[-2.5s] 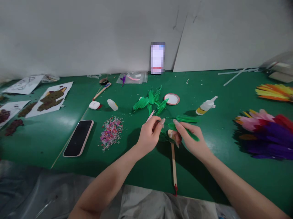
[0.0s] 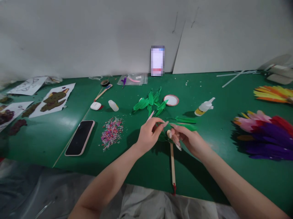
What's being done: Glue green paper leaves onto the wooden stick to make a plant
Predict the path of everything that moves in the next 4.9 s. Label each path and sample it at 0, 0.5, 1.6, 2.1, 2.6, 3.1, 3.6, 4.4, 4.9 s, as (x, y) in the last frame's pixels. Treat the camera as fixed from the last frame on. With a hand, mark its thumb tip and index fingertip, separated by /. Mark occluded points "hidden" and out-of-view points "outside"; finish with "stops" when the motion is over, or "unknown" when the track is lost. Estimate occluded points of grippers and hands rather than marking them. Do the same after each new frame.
left hand: (165, 125)/(164, 124) (160, 123)/(164, 124) (165, 123)/(162, 124) (160, 120)/(162, 124) (162, 122)/(162, 125) (161, 121)/(163, 126) (162, 122)/(163, 126) (163, 123)/(163, 126) (161, 121)/(163, 126)
right hand: (173, 124)/(172, 136) (174, 124)/(174, 137) (170, 126)/(168, 135) stops

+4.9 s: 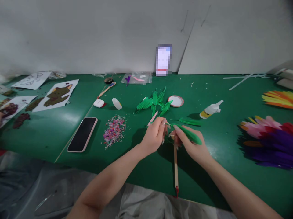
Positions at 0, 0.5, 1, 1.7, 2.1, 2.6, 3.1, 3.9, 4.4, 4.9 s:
single green feather: (189, 134) (189, 133) (189, 132) (188, 132) (188, 132) (188, 132) (188, 130) (188, 129) (188, 129) (184, 127)

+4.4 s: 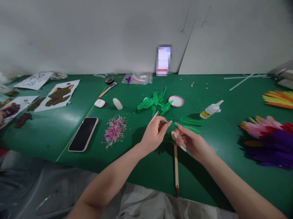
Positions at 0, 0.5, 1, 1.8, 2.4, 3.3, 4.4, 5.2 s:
single green feather: (188, 128) (184, 127) (186, 128) (185, 135) (184, 133) (187, 123) (188, 123) (190, 122)
left hand: (169, 124)/(167, 124) (165, 121)/(166, 125) (166, 122)/(167, 125) (165, 121)/(166, 125) (163, 119)/(167, 123) (167, 121)/(169, 124) (167, 120)/(168, 124) (173, 129)/(165, 130)
right hand: (178, 125)/(176, 136) (178, 126)/(179, 137) (178, 126)/(178, 137) (174, 130)/(176, 141) (176, 131)/(171, 131) (178, 124)/(175, 134) (177, 128)/(177, 134) (177, 126)/(177, 133)

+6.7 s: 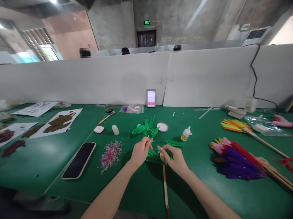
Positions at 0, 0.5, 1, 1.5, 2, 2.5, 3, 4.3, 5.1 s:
single green feather: (170, 144) (174, 143) (171, 145) (169, 149) (173, 149) (174, 148) (173, 148) (179, 147) (171, 146)
left hand: (151, 140)/(151, 145) (136, 137)/(131, 146) (143, 142)/(143, 145) (154, 137)/(153, 144) (157, 140)/(155, 144) (158, 143)/(155, 144) (158, 144)/(152, 146) (140, 137)/(136, 144) (158, 146)/(158, 148)
right hand: (161, 149)/(161, 155) (164, 145)/(165, 152) (167, 142)/(170, 154) (160, 148)/(162, 151) (163, 145)/(165, 155) (164, 143)/(167, 155) (164, 146)/(166, 155) (167, 143)/(171, 155) (163, 144)/(165, 158)

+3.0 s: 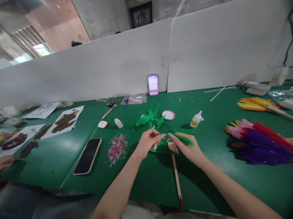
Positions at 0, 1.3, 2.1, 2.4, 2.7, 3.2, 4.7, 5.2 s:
single green feather: (183, 138) (189, 136) (180, 135) (179, 136) (177, 136) (176, 137) (178, 137) (179, 137)
left hand: (165, 135)/(158, 137) (144, 128)/(141, 136) (164, 137)/(165, 138) (163, 134)/(161, 136) (159, 133)/(161, 133) (156, 131)/(159, 132) (157, 132)/(159, 135) (161, 133)/(159, 135)
right hand: (171, 136)/(174, 146) (175, 132)/(180, 145) (170, 134)/(173, 148) (169, 135)/(172, 148) (169, 135)/(167, 144) (169, 136)/(166, 145) (170, 134)/(169, 146) (170, 135)/(169, 146)

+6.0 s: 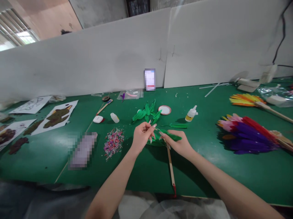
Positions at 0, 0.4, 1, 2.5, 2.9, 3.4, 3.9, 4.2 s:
single green feather: (171, 135) (173, 135) (176, 125) (191, 130) stops
left hand: (156, 126)/(152, 131) (156, 125)/(152, 130) (130, 117)/(130, 124) (163, 135)/(160, 124) (160, 137)/(153, 127) (131, 147)/(127, 137) (142, 136)/(143, 130) (151, 138)/(152, 129)
right hand: (163, 134)/(168, 145) (164, 133)/(165, 141) (170, 124)/(168, 131) (187, 128)/(183, 133) stops

